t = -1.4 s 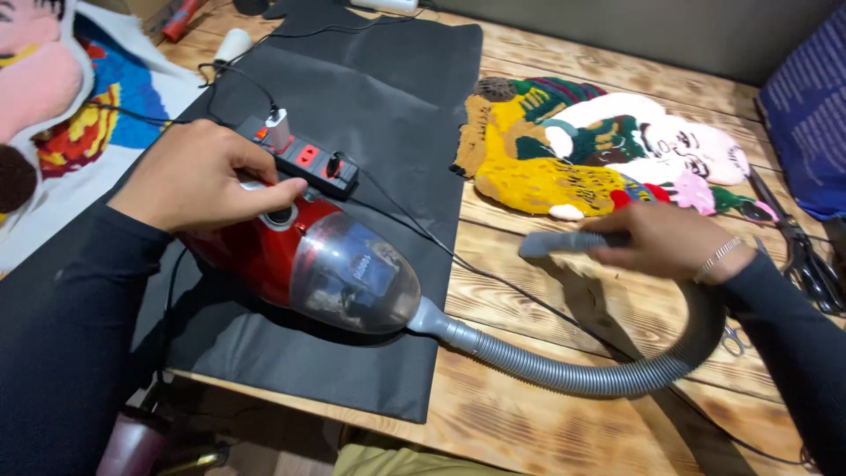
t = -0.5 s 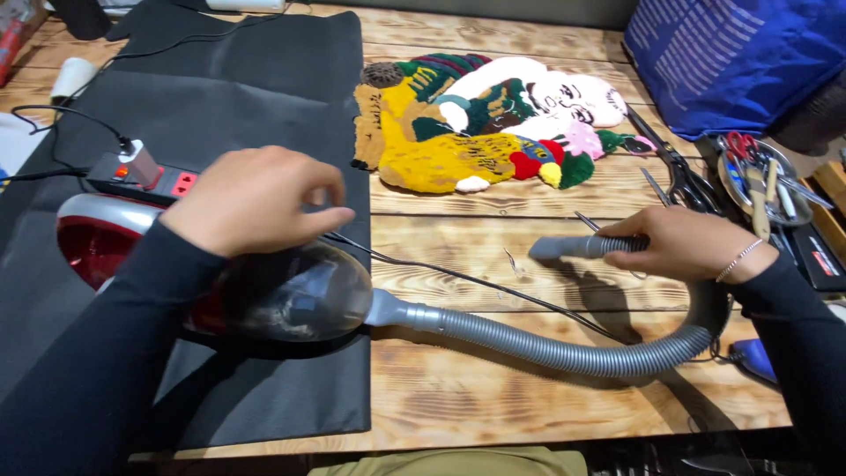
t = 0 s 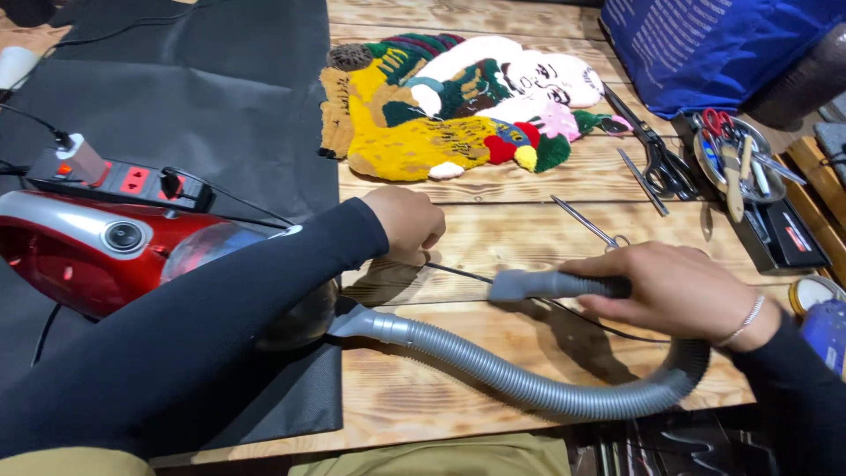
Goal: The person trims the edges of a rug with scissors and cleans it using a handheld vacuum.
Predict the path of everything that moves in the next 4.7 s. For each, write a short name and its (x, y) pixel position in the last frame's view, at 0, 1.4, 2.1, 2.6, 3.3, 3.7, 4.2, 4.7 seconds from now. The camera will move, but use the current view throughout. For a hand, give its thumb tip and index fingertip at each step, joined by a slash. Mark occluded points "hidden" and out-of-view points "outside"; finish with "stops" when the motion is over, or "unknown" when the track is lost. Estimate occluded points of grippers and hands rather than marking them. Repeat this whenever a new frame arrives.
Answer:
grey vacuum hose with nozzle: (549, 284) (695, 258) (664, 233) (626, 220) (543, 186) (507, 182) (456, 180) (467, 170)
small silver scissors: (588, 225) (626, 227) (587, 216) (556, 236) stops
left hand: (419, 261)/(419, 248) (604, 236)/(605, 232) (578, 263)/(573, 253) (546, 249)/(547, 248) (436, 152)/(434, 142) (417, 166)/(419, 152) stops
right hand: (580, 309)/(563, 268) (707, 282)/(715, 267) (684, 258)/(681, 235) (642, 247)/(646, 221) (549, 198)/(569, 210) (522, 201)/(547, 194) (463, 187)/(490, 192) (482, 177)/(498, 182)

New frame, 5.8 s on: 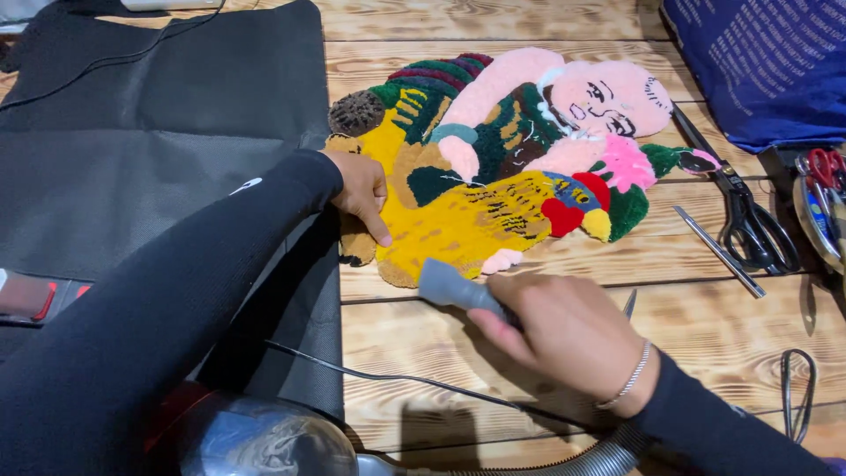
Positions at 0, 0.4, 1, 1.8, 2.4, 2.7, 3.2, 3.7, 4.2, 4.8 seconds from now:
grey vacuum hose with nozzle: (463, 291) (535, 230) (500, 199) (430, 162) (414, 164) (369, 161) (343, 191) (314, 203) (338, 110) (475, 197)
left hand: (385, 247)/(359, 222) (382, 247)/(356, 221) (404, 234)/(402, 158) (332, 209)/(360, 132) (328, 199)/(352, 129) (316, 198)/(325, 125) (309, 183)/(315, 129) (252, 196)/(259, 139) (258, 192)/(260, 139) (366, 167)/(366, 133)
right hand: (478, 320)/(502, 309) (549, 256)/(563, 244) (515, 209)/(527, 209) (447, 170)/(463, 178) (431, 162)/(457, 162) (387, 157)/(419, 157) (357, 197)/(374, 195) (329, 202)/(352, 190) (345, 114)/(380, 113) (499, 200)/(514, 191)

